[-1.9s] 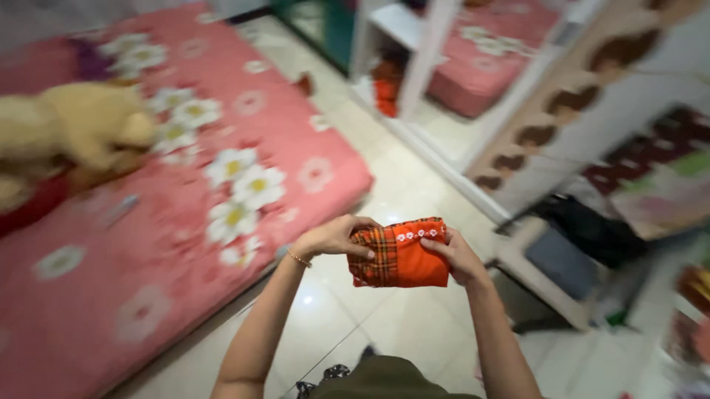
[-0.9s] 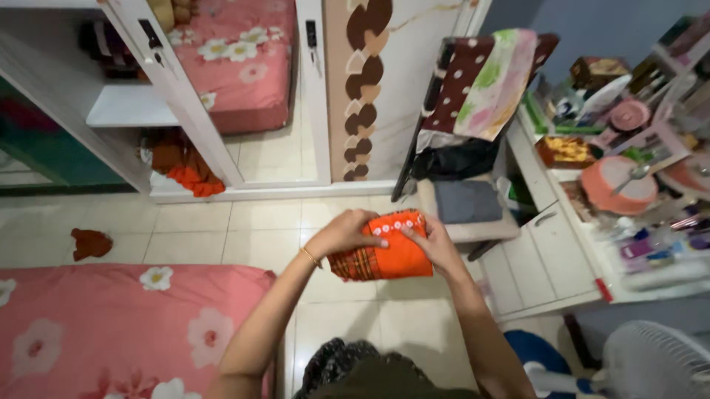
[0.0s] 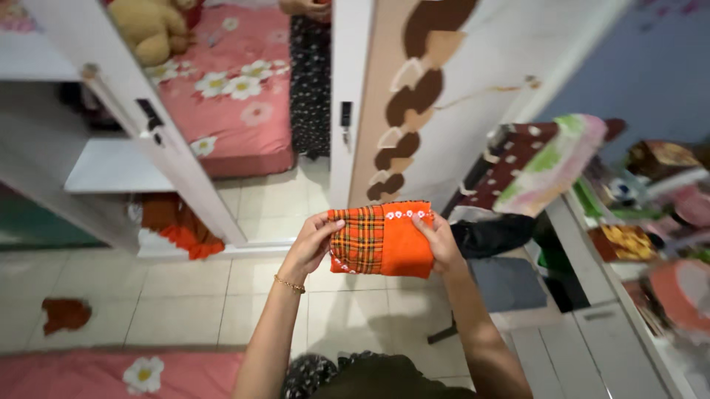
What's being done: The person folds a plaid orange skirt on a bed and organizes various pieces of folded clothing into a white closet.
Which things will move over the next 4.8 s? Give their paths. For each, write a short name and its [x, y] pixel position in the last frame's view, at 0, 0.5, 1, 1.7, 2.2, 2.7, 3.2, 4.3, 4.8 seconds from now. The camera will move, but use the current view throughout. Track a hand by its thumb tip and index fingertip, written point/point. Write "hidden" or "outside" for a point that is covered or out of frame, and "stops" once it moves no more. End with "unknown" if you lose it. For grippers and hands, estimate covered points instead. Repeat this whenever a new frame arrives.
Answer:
folded orange top with plaid panel and white flower trim: [380, 238] [308, 175] [223, 131] [98, 94] [70, 67] [113, 93] [147, 106] [181, 183] [167, 134]
left hand: [341, 221]/[352, 216] [275, 165]/[283, 161] [186, 120]/[182, 121] [40, 72]/[55, 77] [30, 66]/[37, 58] [81, 80]/[96, 78] [126, 94]/[140, 94] [156, 174]/[170, 171] [145, 123]/[156, 121]
right hand: [416, 216]/[408, 211] [335, 147]/[331, 148] [245, 120]/[246, 117] [126, 95]/[134, 91] [96, 69]/[105, 65] [133, 91]/[142, 94] [160, 103]/[173, 104] [203, 183]/[206, 181] [186, 134]/[191, 130]

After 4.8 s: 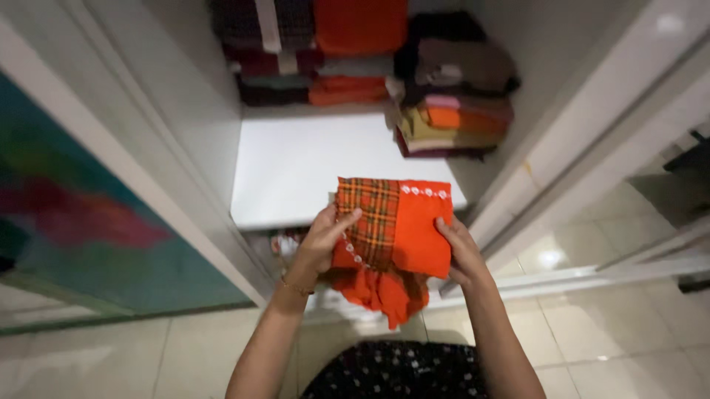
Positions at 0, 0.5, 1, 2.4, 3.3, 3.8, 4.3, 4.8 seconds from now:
folded orange top with plaid panel and white flower trim: [394, 225] [364, 102] [356, 69] [361, 10] [372, 34] hidden hidden hidden
orange plaid skirt with ruffled hem: [383, 292] [383, 292] [383, 292] [383, 292] [383, 292] [383, 292] [383, 292] [385, 275]
left hand: [358, 210]/[365, 201] [335, 98]/[311, 92] [323, 68]/[325, 62] outside [363, 21]/[349, 2] [371, 192]/[362, 170] [358, 279]/[357, 270] [363, 294]/[360, 286]
right hand: [440, 219]/[426, 208] [398, 108]/[398, 97] [393, 77]/[400, 57] [372, 4]/outside [382, 36]/[385, 17] [402, 213]/[400, 190] [416, 284]/[414, 269] [397, 291]/[408, 275]

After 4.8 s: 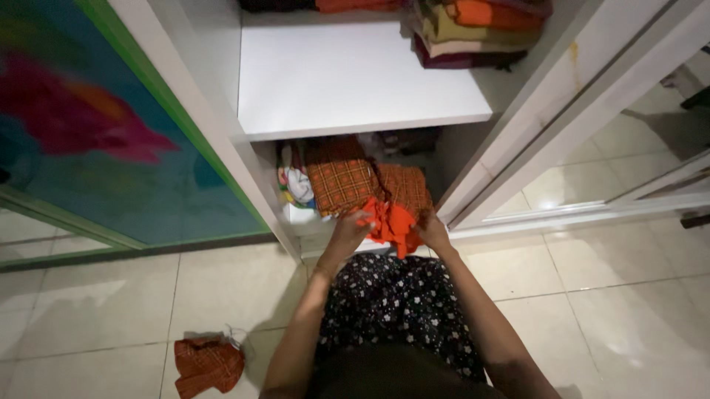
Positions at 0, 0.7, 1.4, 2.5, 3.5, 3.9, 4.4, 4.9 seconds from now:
orange plaid skirt with ruffled hem: [397, 206] [408, 202] [441, 233] [505, 246] [505, 218] [468, 222] [480, 214] [479, 207]
left hand: [374, 224]/[370, 217] [405, 209]/[390, 171] [486, 184]/[480, 164] [526, 226]/[521, 209] [449, 224]/[445, 210] [389, 238]/[393, 208] [342, 216]/[332, 213] [362, 230]/[339, 198]
right hand: [408, 223]/[420, 207] [429, 161]/[428, 163] [516, 183]/[530, 172] [617, 212]/[623, 209] [643, 136]/[654, 138] [657, 127]/[661, 108] [645, 137]/[646, 121] [652, 120]/[655, 109]

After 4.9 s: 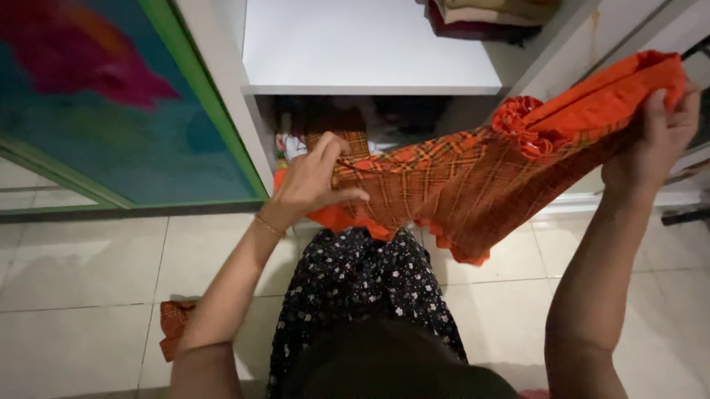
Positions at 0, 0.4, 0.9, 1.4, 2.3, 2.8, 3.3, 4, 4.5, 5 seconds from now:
orange plaid skirt with ruffled hem: [477, 177] [494, 179] [593, 287] outside outside outside outside outside outside outside
left hand: [362, 188]/[342, 155] [345, 144]/[353, 134] [503, 167]/[520, 164] outside outside outside/[603, 373] outside outside outside outside
right hand: [653, 94]/[657, 83] outside outside outside outside outside outside outside outside outside

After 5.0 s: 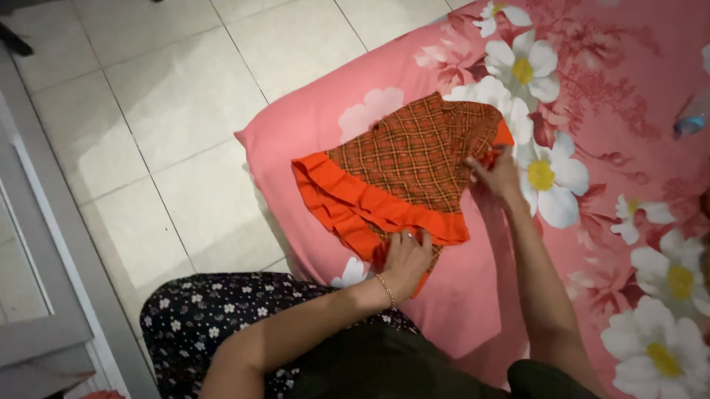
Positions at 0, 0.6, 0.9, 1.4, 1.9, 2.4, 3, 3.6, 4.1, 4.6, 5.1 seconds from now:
orange plaid skirt with ruffled hem: [399, 172] [406, 167] [411, 166] [403, 175] [405, 178] [410, 175] [395, 166] [384, 173] [380, 176] [378, 177] [379, 196]
left hand: [419, 257]/[424, 230] [445, 256]/[458, 253] [358, 178]/[365, 165] [380, 197]/[357, 163] [386, 196]/[362, 168] [347, 175]/[348, 176] [392, 211]/[377, 203] [409, 213]/[396, 176] [416, 214]/[403, 178] [416, 214]/[400, 180] [363, 144]/[378, 154]
right hand: [468, 161]/[493, 143] [484, 181]/[475, 161] [463, 180]/[469, 171] [441, 112]/[445, 100] [439, 130]/[443, 119] [466, 150]/[467, 151] [461, 125]/[467, 112] [430, 161]/[435, 145] [424, 160]/[424, 138] [435, 139]/[440, 147] [416, 200]/[411, 176]

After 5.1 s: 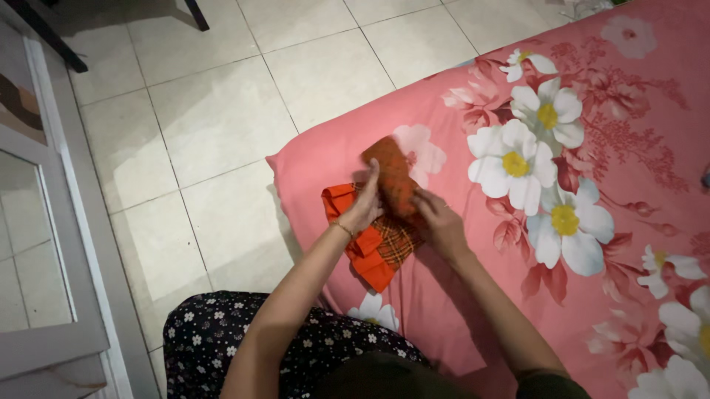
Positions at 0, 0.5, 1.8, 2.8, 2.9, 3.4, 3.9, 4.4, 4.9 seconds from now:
orange plaid skirt with ruffled hem: [383, 213] [385, 215] [364, 231] [124, 294] [105, 313] [79, 362] outside outside hidden
left hand: [371, 163]/[385, 173] [382, 188]/[379, 182] [354, 220]/[354, 216] [158, 370]/[140, 380] [150, 377]/[122, 387] outside outside outside unknown
right hand: [419, 219]/[415, 196] [413, 245]/[399, 224] [381, 210]/[364, 215] [155, 294]/[132, 282] [146, 306]/[121, 299] [134, 358]/[102, 373] outside outside unknown

